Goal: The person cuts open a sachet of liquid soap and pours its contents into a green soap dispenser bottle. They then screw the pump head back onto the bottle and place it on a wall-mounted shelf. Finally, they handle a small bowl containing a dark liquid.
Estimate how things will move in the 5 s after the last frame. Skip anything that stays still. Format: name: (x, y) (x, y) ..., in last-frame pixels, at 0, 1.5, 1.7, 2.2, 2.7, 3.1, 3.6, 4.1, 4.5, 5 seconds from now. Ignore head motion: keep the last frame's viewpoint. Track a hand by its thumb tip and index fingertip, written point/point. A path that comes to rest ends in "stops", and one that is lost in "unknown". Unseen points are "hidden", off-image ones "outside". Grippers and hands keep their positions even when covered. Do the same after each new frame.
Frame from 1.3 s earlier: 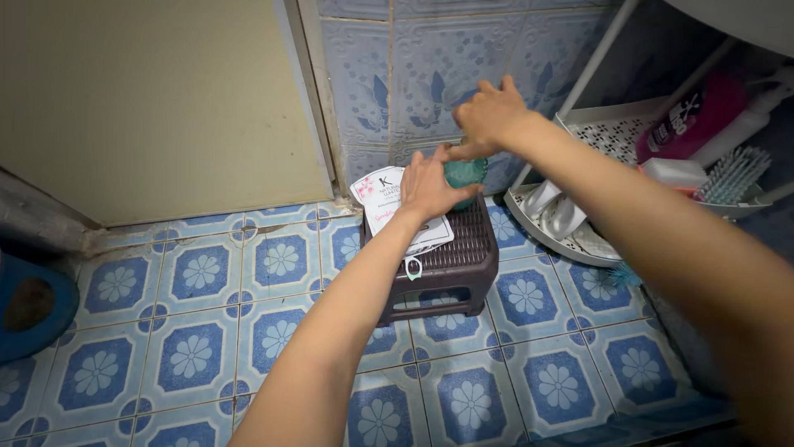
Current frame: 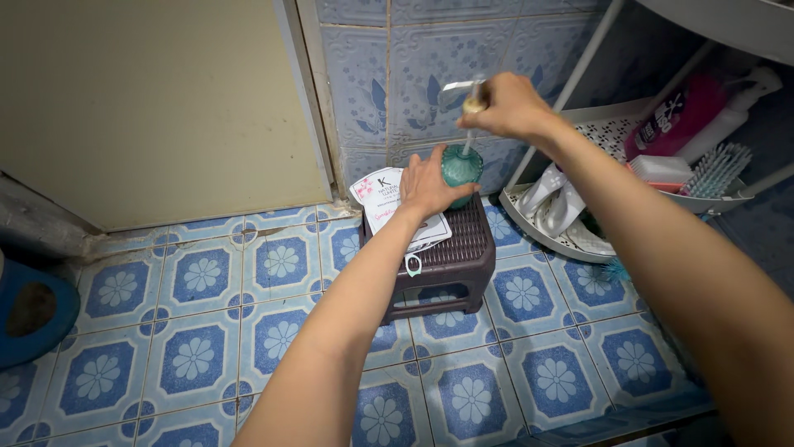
white and pink soap refill sachet: (392, 207) (406, 210) (405, 206) (397, 160) (396, 155) (398, 154) (400, 156) (395, 155) (349, 138) (361, 133)
gold pump head with white tube: (473, 106) (554, 117) (557, 124) (547, 145) (517, 160) (514, 171) (552, 155) (570, 135) (437, 219) (414, 210)
left hand: (477, 193)/(442, 145) (375, 184)/(357, 194) (374, 190)/(366, 194) (371, 138)/(366, 143) (363, 133)/(363, 145) (365, 130)/(365, 139) (368, 131)/(369, 141) (363, 127)/(364, 137) (315, 114)/(317, 127) (325, 105)/(328, 114)
right hand: (463, 125)/(478, 110) (544, 103)/(549, 117) (546, 108)/(549, 122) (547, 129)/(544, 146) (520, 144)/(512, 160) (519, 154)/(513, 167) (559, 140)/(553, 150) (569, 117)/(564, 124) (432, 219)/(431, 202) (426, 226)/(420, 220)

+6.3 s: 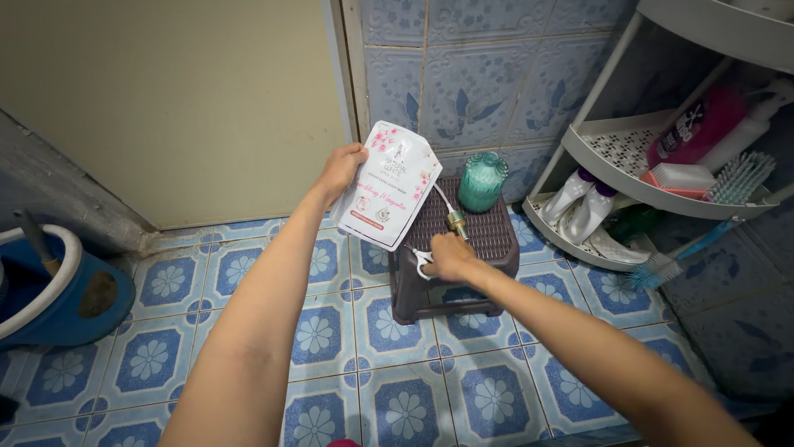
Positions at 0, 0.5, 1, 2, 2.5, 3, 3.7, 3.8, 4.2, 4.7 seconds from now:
white and pink soap refill sachet: (388, 185) (389, 191) (403, 198) (410, 204) (411, 208) (412, 211) (415, 218) (414, 216) (408, 222) (406, 225)
small white scissors: (423, 261) (479, 203) (468, 204) (476, 202) (480, 205) (478, 206) (478, 206) (477, 200) (466, 201) (452, 197)
left hand: (365, 153)/(372, 161) (367, 158)/(379, 161) (383, 163)/(394, 165) (419, 183)/(417, 175) (421, 185)/(421, 180) (422, 190)/(422, 184) (427, 197)/(426, 190) (427, 196)/(426, 190) (424, 201)/(421, 192) (418, 206)/(416, 200)
right hand: (423, 271)/(440, 260) (459, 200)/(466, 221) (449, 204)/(477, 219) (455, 207)/(481, 222) (453, 202)/(483, 218) (451, 200)/(473, 218) (448, 200)/(467, 216) (449, 193)/(465, 217) (439, 195)/(450, 218) (426, 191)/(438, 216)

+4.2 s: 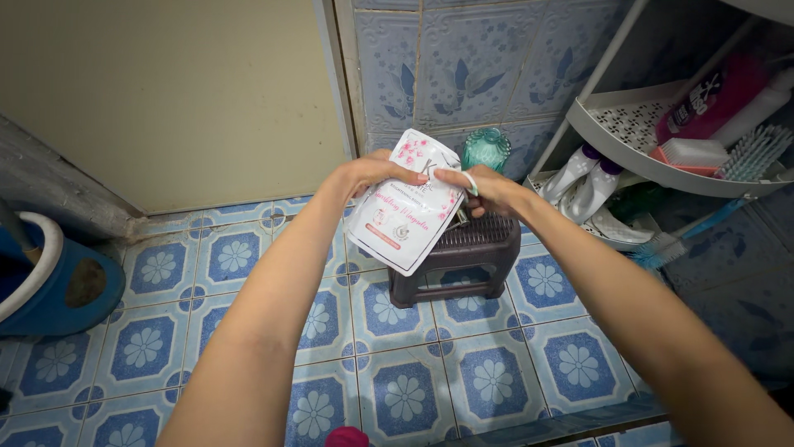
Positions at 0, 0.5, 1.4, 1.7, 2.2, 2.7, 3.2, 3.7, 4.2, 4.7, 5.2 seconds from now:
white and pink soap refill sachet: (407, 202) (405, 206) (381, 227) (353, 206) (352, 182) (366, 164) (416, 95) (408, 134) (407, 137) (408, 135) (416, 136)
small white scissors: (468, 180) (453, 176) (434, 189) (430, 197) (411, 201) (425, 197) stops
left hand: (423, 180)/(420, 172) (417, 186)/(415, 180) (401, 207)/(401, 201) (370, 183)/(370, 178) (360, 162)/(356, 156) (376, 149)/(371, 142) (377, 94)/(386, 105) (352, 125)/(425, 135) (363, 113)/(421, 128) (364, 111)/(421, 131) (376, 118)/(429, 140)
right hand: (439, 174)/(450, 198) (425, 170)/(438, 196) (413, 176)/(438, 195) (418, 207)/(446, 200) (404, 207)/(425, 206) (423, 139)/(420, 148) (440, 104)/(443, 96) (448, 148)/(448, 138) (454, 168)/(449, 148) (453, 153)/(446, 144) (455, 148)/(454, 142)

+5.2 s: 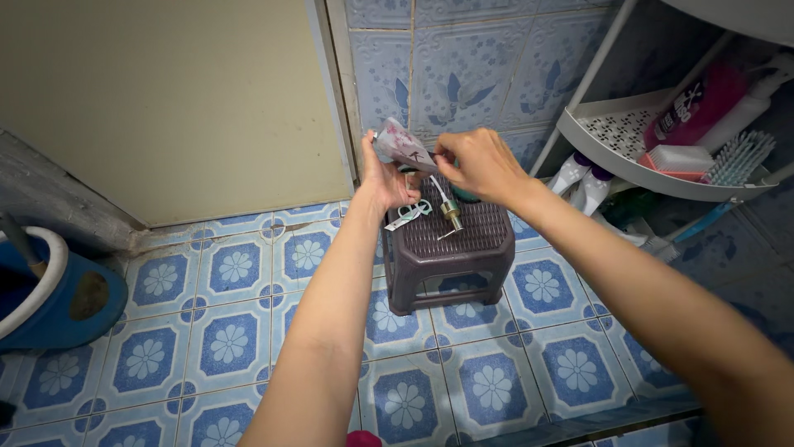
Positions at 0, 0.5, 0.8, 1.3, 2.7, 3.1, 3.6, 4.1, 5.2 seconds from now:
white and pink soap refill sachet: (403, 148) (415, 139) (415, 142) (412, 133) (513, 104) (510, 94) (512, 88) stops
left hand: (366, 131)/(416, 152) (384, 130)/(424, 152) (383, 122)/(417, 150) (387, 100)/(429, 133) (473, 52)/(500, 98) (472, 50)/(495, 69) (452, 41)/(483, 63) (456, 52)/(485, 71) (447, 69)/(482, 77)
right hand: (440, 157)/(439, 152) (452, 147)/(452, 144) (459, 134)/(461, 127) (462, 147)/(444, 116) (543, 77)/(518, 95) (551, 66)/(531, 85) (553, 58)/(541, 79) (553, 60)/(567, 80) (551, 53)/(574, 66)

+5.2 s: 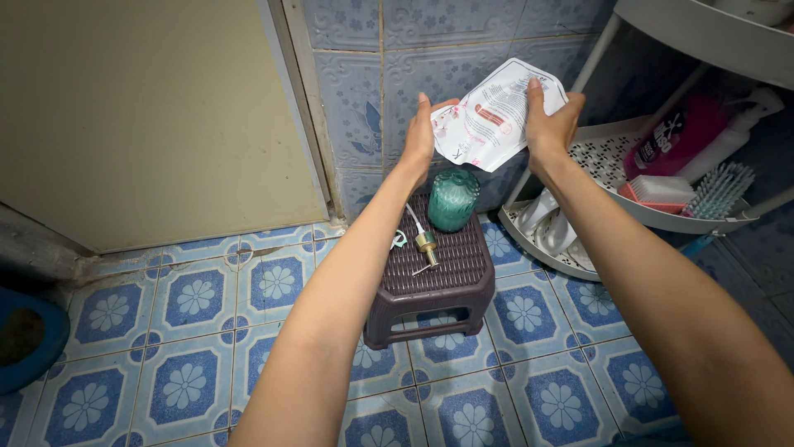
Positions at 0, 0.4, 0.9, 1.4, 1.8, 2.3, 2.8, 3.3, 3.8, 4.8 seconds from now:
white and pink soap refill sachet: (494, 117) (493, 113) (492, 110) (491, 108) (490, 105) (488, 103) (487, 102) (485, 102) (483, 101) (479, 101)
left hand: (422, 95)/(460, 103) (420, 96)/(457, 103) (418, 98)/(456, 102) (415, 99)/(456, 101) (413, 99)/(455, 101) (412, 100)/(454, 101) (411, 100)/(452, 101) (409, 99)/(451, 100) (407, 103)/(450, 101) (405, 109)/(449, 106)
right hand: (532, 82)/(556, 95) (531, 78)/(559, 90) (530, 76)/(559, 85) (528, 71)/(560, 77) (525, 68)/(560, 72) (522, 65)/(557, 70) (521, 64)/(555, 69) (519, 61)/(554, 67) (512, 59)/(551, 63) (500, 56)/(545, 52)

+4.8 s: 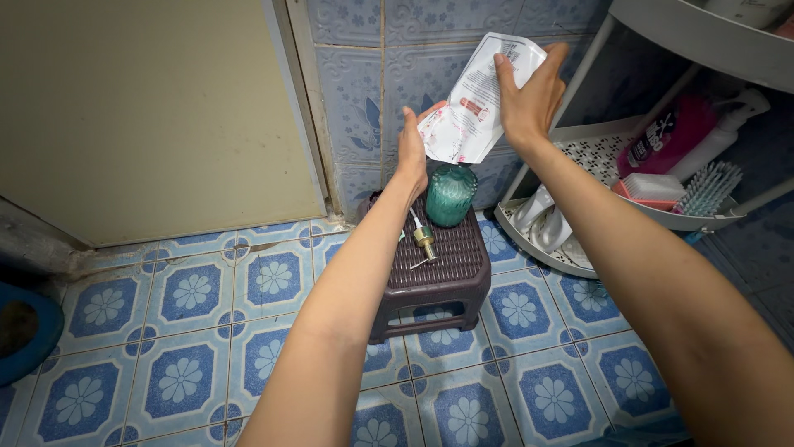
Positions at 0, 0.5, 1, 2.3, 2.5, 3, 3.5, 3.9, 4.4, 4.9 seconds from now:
white and pink soap refill sachet: (478, 101) (508, 106) (486, 127) (437, 107) (444, 109) (443, 118) (458, 113) (449, 121) (450, 97) (451, 101)
left hand: (405, 108)/(448, 105) (432, 57)/(471, 73) (447, 59)/(506, 108) (396, 69)/(461, 105) (409, 72)/(460, 97) (412, 86)/(456, 110) (420, 93)/(462, 122) (415, 91)/(460, 116) (422, 68)/(472, 82) (433, 75)/(467, 80)
right hand: (499, 56)/(542, 52) (554, 81)/(539, 97) (510, 93)/(489, 112) (479, 133)/(461, 109) (485, 119)/(474, 92) (482, 126)/(465, 88) (498, 93)/(494, 88) (495, 130)/(472, 98) (491, 129)/(467, 99) (512, 77)/(506, 88)

